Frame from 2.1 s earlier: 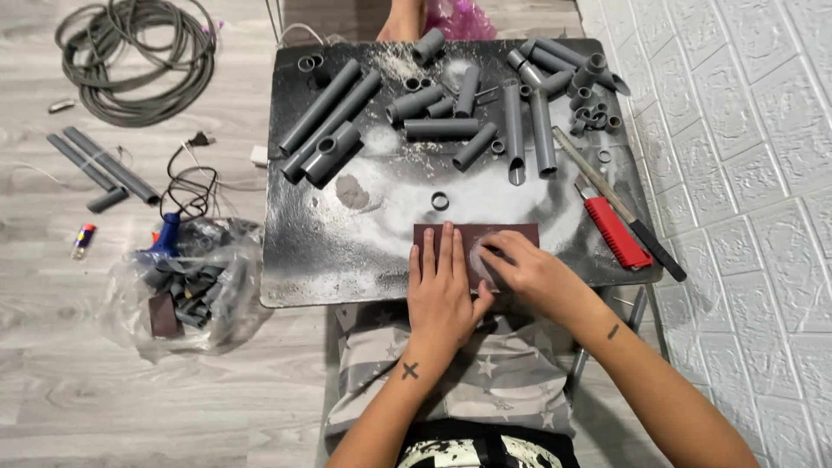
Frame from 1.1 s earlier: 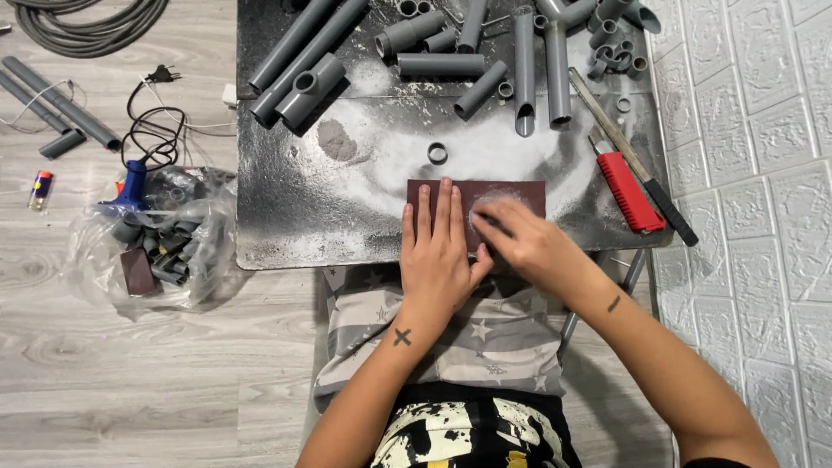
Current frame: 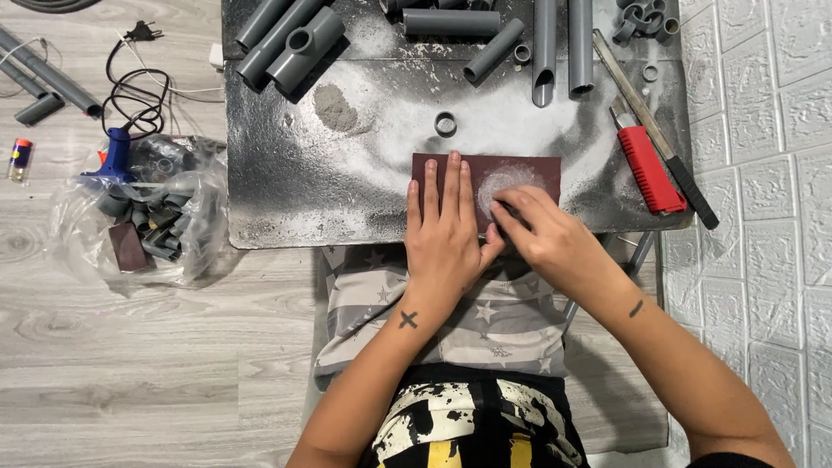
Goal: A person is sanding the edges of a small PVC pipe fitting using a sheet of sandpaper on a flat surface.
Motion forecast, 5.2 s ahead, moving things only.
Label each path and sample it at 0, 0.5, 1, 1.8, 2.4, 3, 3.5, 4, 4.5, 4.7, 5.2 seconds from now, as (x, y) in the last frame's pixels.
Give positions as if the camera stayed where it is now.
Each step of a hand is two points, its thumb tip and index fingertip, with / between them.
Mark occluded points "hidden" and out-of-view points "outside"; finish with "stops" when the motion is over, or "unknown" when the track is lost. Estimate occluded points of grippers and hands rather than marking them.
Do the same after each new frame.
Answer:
short gray PVC ring: (508, 208) (502, 201) (504, 197) (505, 203) (498, 196) (503, 194) (500, 194) (493, 196) (492, 196) (502, 193) (504, 201)
right hand: (508, 216)/(493, 204) (503, 206)/(493, 188) (501, 210)/(490, 192) (501, 211)/(495, 186) (495, 202)/(490, 183) (513, 204)/(501, 194) (506, 208)/(497, 196) (500, 229)/(486, 205) (502, 226)/(485, 198) (509, 207)/(492, 192) (512, 212)/(494, 198)

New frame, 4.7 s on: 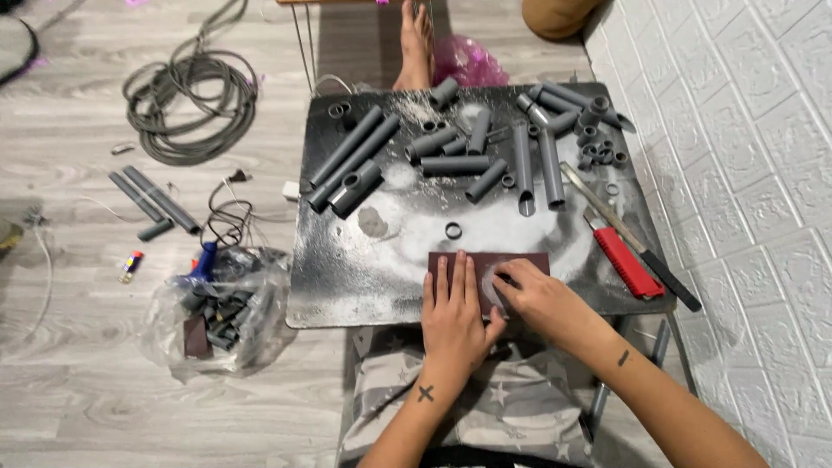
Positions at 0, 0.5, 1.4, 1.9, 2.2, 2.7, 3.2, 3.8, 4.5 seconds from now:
short gray PVC ring: (503, 278) (505, 284) (539, 268) (545, 286) (549, 283) (576, 343) (596, 435) (539, 329) (541, 337)
short gray PVC ring: (454, 230) (454, 230) (454, 230) (454, 230) (461, 229) (474, 228) (511, 295) (508, 332) (512, 336)
left hand: (494, 310)/(470, 259) (493, 306)/(471, 253) (488, 306)/(471, 256) (456, 235)/(456, 206) (448, 230)/(453, 210) (473, 241)/(480, 213) (517, 316)/(516, 283) (512, 340)/(508, 320) (514, 340)/(507, 328)
right hand: (510, 290)/(495, 278) (512, 293)/(496, 282) (542, 278)/(543, 261) (542, 287)/(541, 273) (550, 292)/(557, 271) (569, 363)/(607, 339) (654, 460)/(649, 453) (528, 347)/(543, 323) (521, 354)/(555, 308)

